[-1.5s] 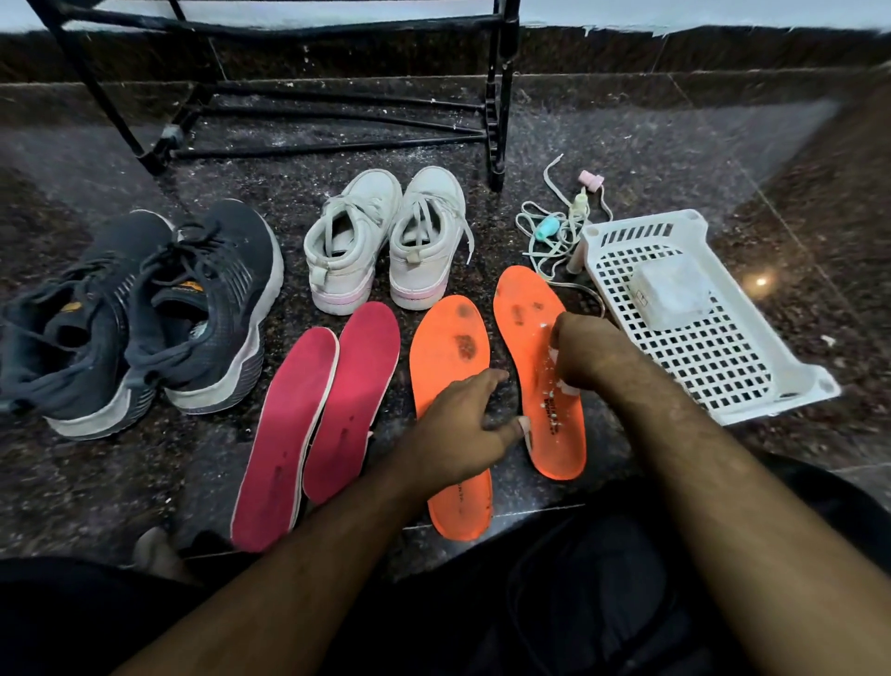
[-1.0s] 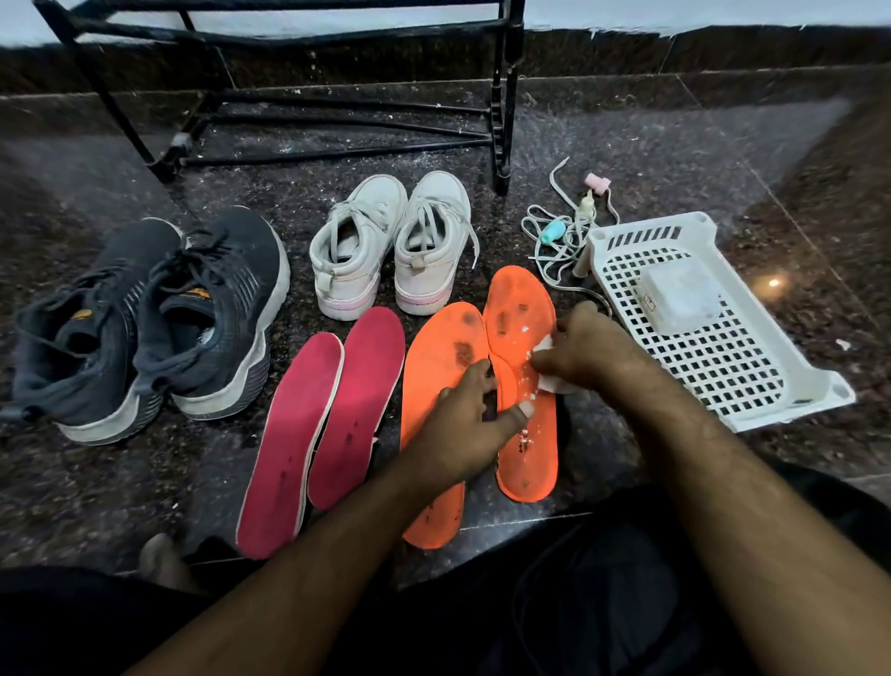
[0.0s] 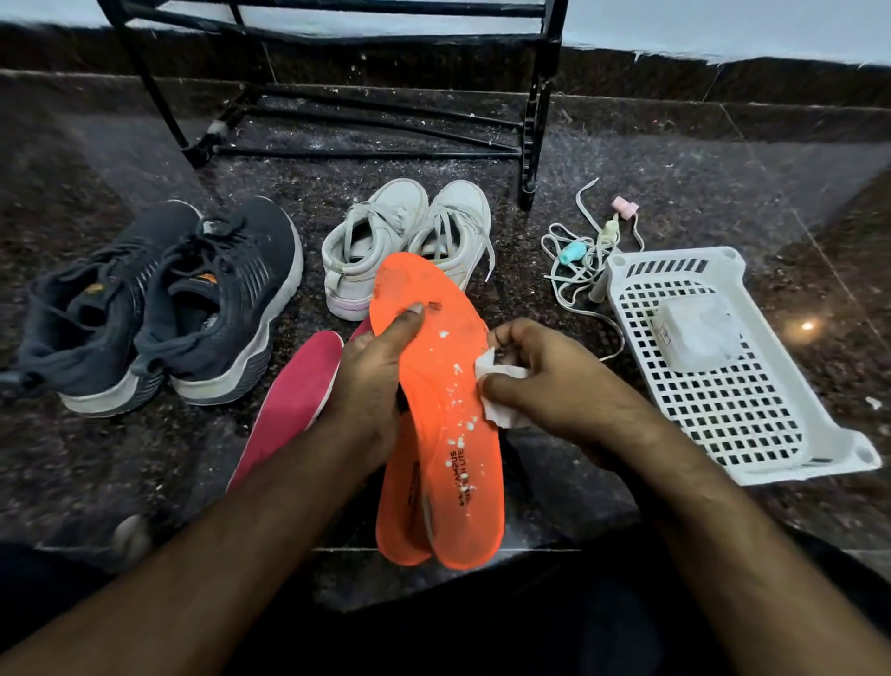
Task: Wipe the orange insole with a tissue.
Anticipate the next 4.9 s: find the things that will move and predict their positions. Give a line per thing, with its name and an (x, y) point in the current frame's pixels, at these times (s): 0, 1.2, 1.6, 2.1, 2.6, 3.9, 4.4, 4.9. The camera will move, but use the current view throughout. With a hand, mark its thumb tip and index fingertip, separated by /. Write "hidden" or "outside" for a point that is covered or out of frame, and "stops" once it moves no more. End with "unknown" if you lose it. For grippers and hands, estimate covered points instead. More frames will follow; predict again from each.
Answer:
orange insole: (448, 404) (458, 417) (457, 419) (466, 425) (456, 437) (471, 427) (480, 450) (487, 453)
white tissue: (497, 383) (496, 335) (473, 359) (500, 333) (458, 379) (506, 327) (477, 329) (503, 292)
left hand: (424, 309)/(437, 319) (448, 331)/(474, 345) (446, 325)/(462, 339) (454, 336)/(475, 347) (455, 334)/(458, 349) (451, 335)/(474, 346) (475, 352)/(482, 345) (487, 362)/(497, 347)
right hand: (481, 388)/(479, 356) (485, 343)/(480, 328) (458, 367)/(458, 353) (488, 339)/(492, 327) (443, 375)/(451, 376) (495, 328)/(497, 317) (462, 334)/(460, 322) (497, 298)/(490, 284)

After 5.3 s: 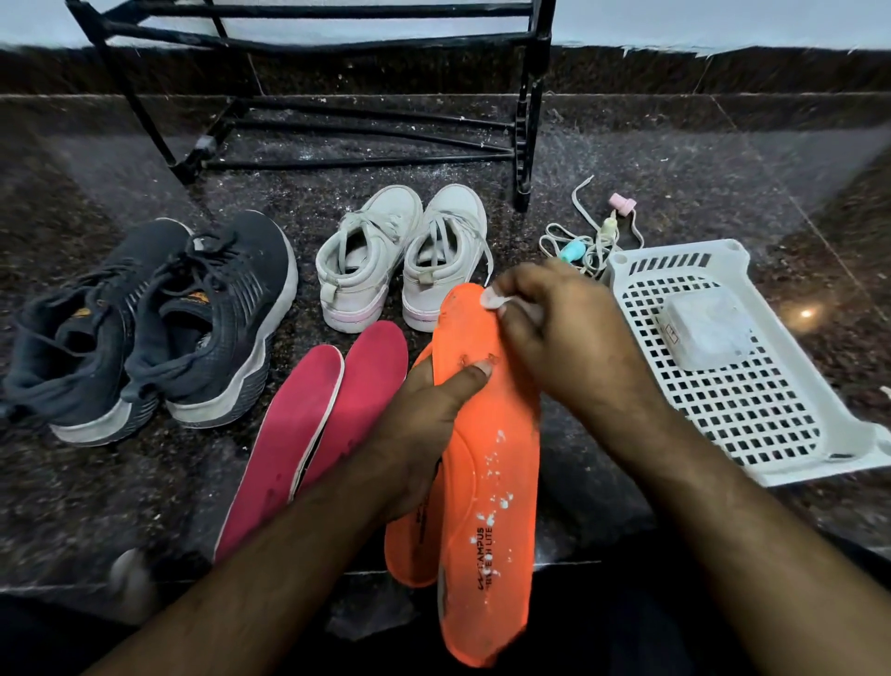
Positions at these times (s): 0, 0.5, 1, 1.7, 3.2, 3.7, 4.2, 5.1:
orange insole: (493, 463) (486, 464) (473, 436) (475, 436) (459, 410) (438, 425) (443, 448) (467, 427)
white tissue: (507, 302) (453, 364) (495, 337) (488, 332) (477, 343) (458, 370) (438, 399) (471, 339)
left hand: (487, 364)/(497, 350) (482, 374)/(494, 361) (457, 342)/(460, 337) (449, 332)/(456, 336) (424, 316)/(424, 316) (417, 326)/(425, 332) (437, 340)/(441, 341) (436, 336)/(436, 333)
right hand: (508, 308)/(493, 293) (476, 361)/(443, 359) (505, 339)/(483, 327) (490, 339)/(480, 325) (482, 352)/(470, 338) (427, 389)/(406, 377) (443, 412)/(430, 398) (482, 338)/(469, 327)

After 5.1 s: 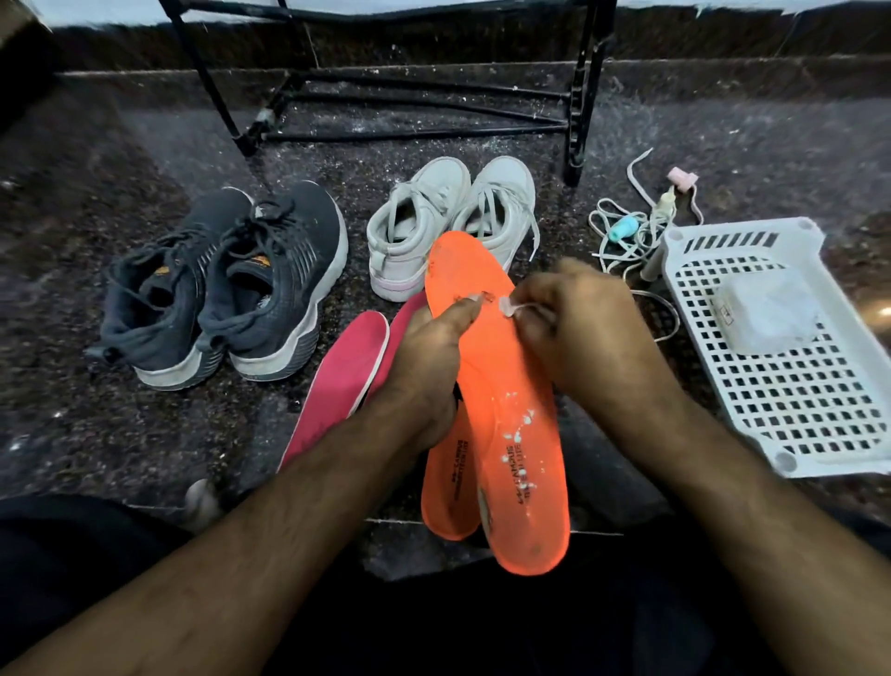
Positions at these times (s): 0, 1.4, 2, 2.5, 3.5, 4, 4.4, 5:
orange insole: (505, 394) (492, 385) (501, 375) (501, 346) (507, 357) (490, 360) (504, 368) (490, 365)
white tissue: (515, 308) (495, 325) (525, 310) (500, 309) (535, 293) (504, 324) (511, 322) (504, 334)
left hand: (480, 305)/(480, 302) (473, 298)/(470, 298) (465, 253)/(460, 281) (484, 301)/(492, 293) (489, 287)/(498, 296) (477, 292)/(488, 291) (485, 301)/(491, 312) (473, 300)/(476, 313)
right hand: (525, 307)/(513, 296) (482, 329)/(482, 319) (500, 315)/(506, 307) (513, 326)/(502, 303) (518, 305)/(523, 287) (493, 338)/(481, 325) (493, 330)/(493, 328) (485, 343)/(483, 338)

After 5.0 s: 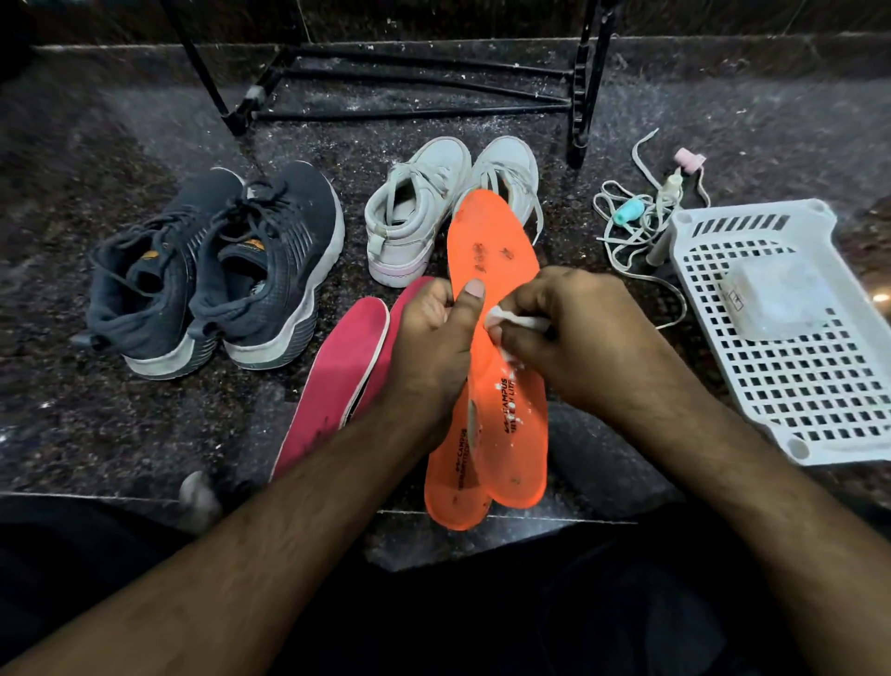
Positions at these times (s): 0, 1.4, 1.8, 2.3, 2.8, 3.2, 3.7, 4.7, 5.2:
orange insole: (496, 351) (513, 346) (510, 347) (487, 336) (497, 329) (507, 312) (494, 302) (483, 301) (483, 303)
white tissue: (512, 319) (547, 289) (526, 304) (505, 314) (541, 300) (551, 292) (517, 335) (497, 328) (527, 295)
left hand: (478, 283)/(482, 298) (486, 281)/(497, 280) (485, 285)/(491, 290) (462, 280)/(466, 294) (462, 265)/(472, 286) (507, 305)/(504, 276) (484, 292)/(487, 272) (473, 288)/(474, 268) (479, 282)/(477, 267)
right hand: (492, 329)/(489, 323) (524, 289)/(528, 294) (509, 312)/(511, 315) (487, 326)/(484, 320) (518, 299)/(521, 295) (526, 290)/(536, 292) (525, 344)/(501, 330) (482, 332)/(492, 328) (511, 302)/(515, 295)

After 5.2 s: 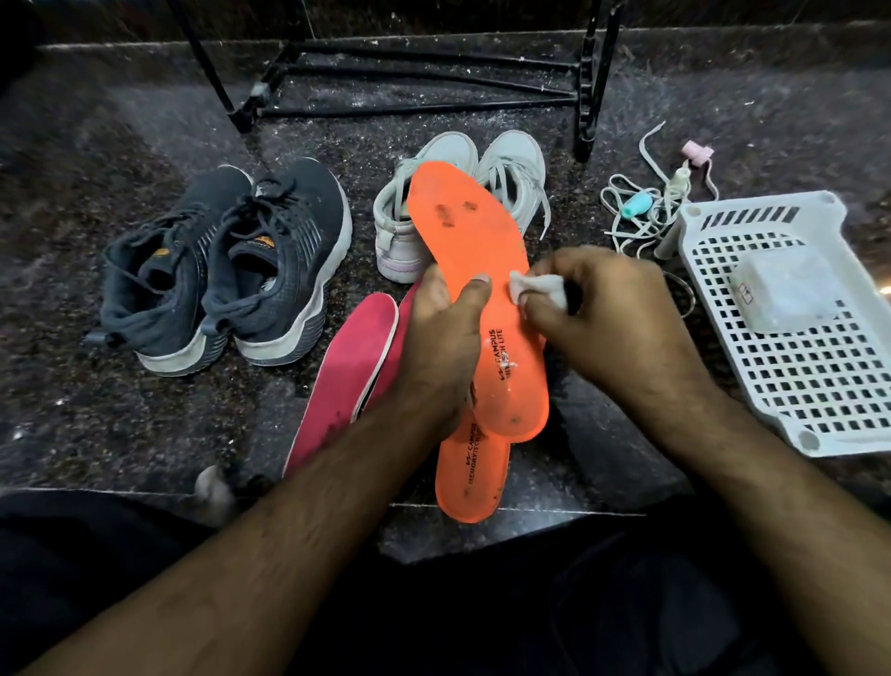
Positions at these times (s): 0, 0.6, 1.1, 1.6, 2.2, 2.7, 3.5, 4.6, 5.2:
orange insole: (493, 298) (485, 291) (495, 286) (486, 277) (482, 285) (478, 283) (488, 275) (474, 279) (488, 284)
white tissue: (537, 290) (487, 336) (519, 312) (510, 305) (507, 335) (491, 330) (522, 295) (470, 354) (477, 343)
left hand: (488, 277)/(486, 262) (484, 281)/(482, 255) (486, 276)/(484, 251) (474, 278)/(475, 253) (470, 282)/(470, 259) (465, 283)/(466, 259) (491, 257)/(498, 254) (445, 254)/(536, 291) (456, 254)/(537, 283)
right hand: (521, 297)/(525, 289) (479, 350)/(471, 343) (513, 323)/(505, 315) (505, 313)/(494, 304) (502, 342)/(491, 335) (492, 341)/(484, 339) (512, 309)/(504, 269) (458, 365)/(454, 355) (478, 351)/(472, 339)

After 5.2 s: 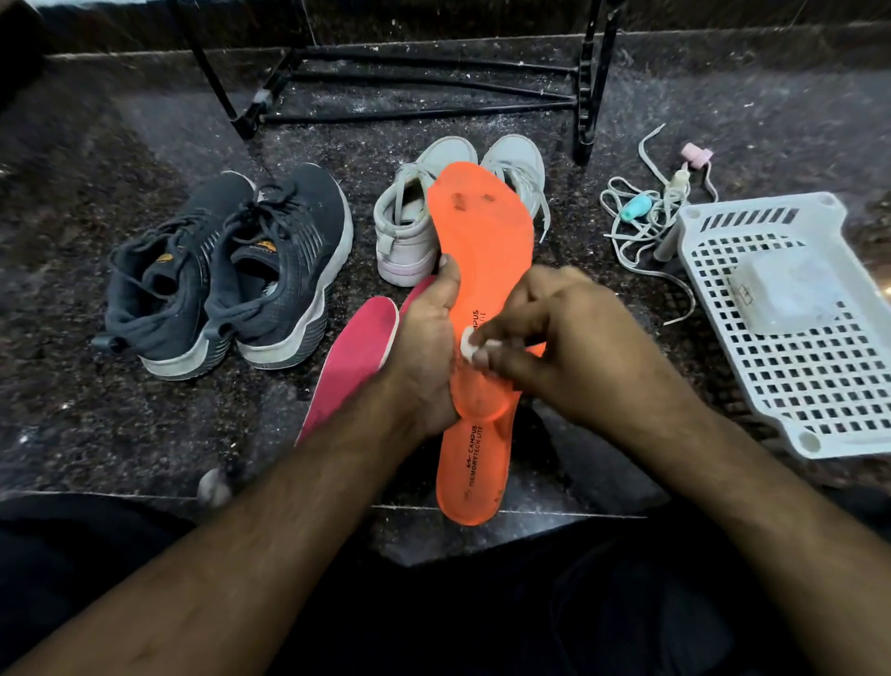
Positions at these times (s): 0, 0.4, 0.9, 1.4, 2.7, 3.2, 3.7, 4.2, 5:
orange insole: (487, 287) (484, 284) (493, 286) (497, 293) (494, 293) (485, 296) (503, 291) (496, 342) (494, 354)
white tissue: (476, 346) (473, 373) (500, 350) (490, 355) (484, 385) (486, 397) (505, 364) (514, 356) (505, 355)
left hand: (455, 257)/(535, 285) (458, 256)/(554, 289) (463, 256)/(551, 288) (471, 261)/(551, 289) (468, 262)/(544, 286) (457, 264)/(537, 285) (498, 271)/(550, 290) (503, 292)/(548, 310) (490, 277)/(540, 298)
right hand: (476, 354)/(471, 341) (476, 381)/(465, 367) (508, 344)/(494, 331) (492, 347)/(480, 332) (485, 391)/(474, 373) (482, 400)/(471, 385) (501, 369)/(495, 354) (513, 366)/(507, 348) (510, 359)/(500, 349)

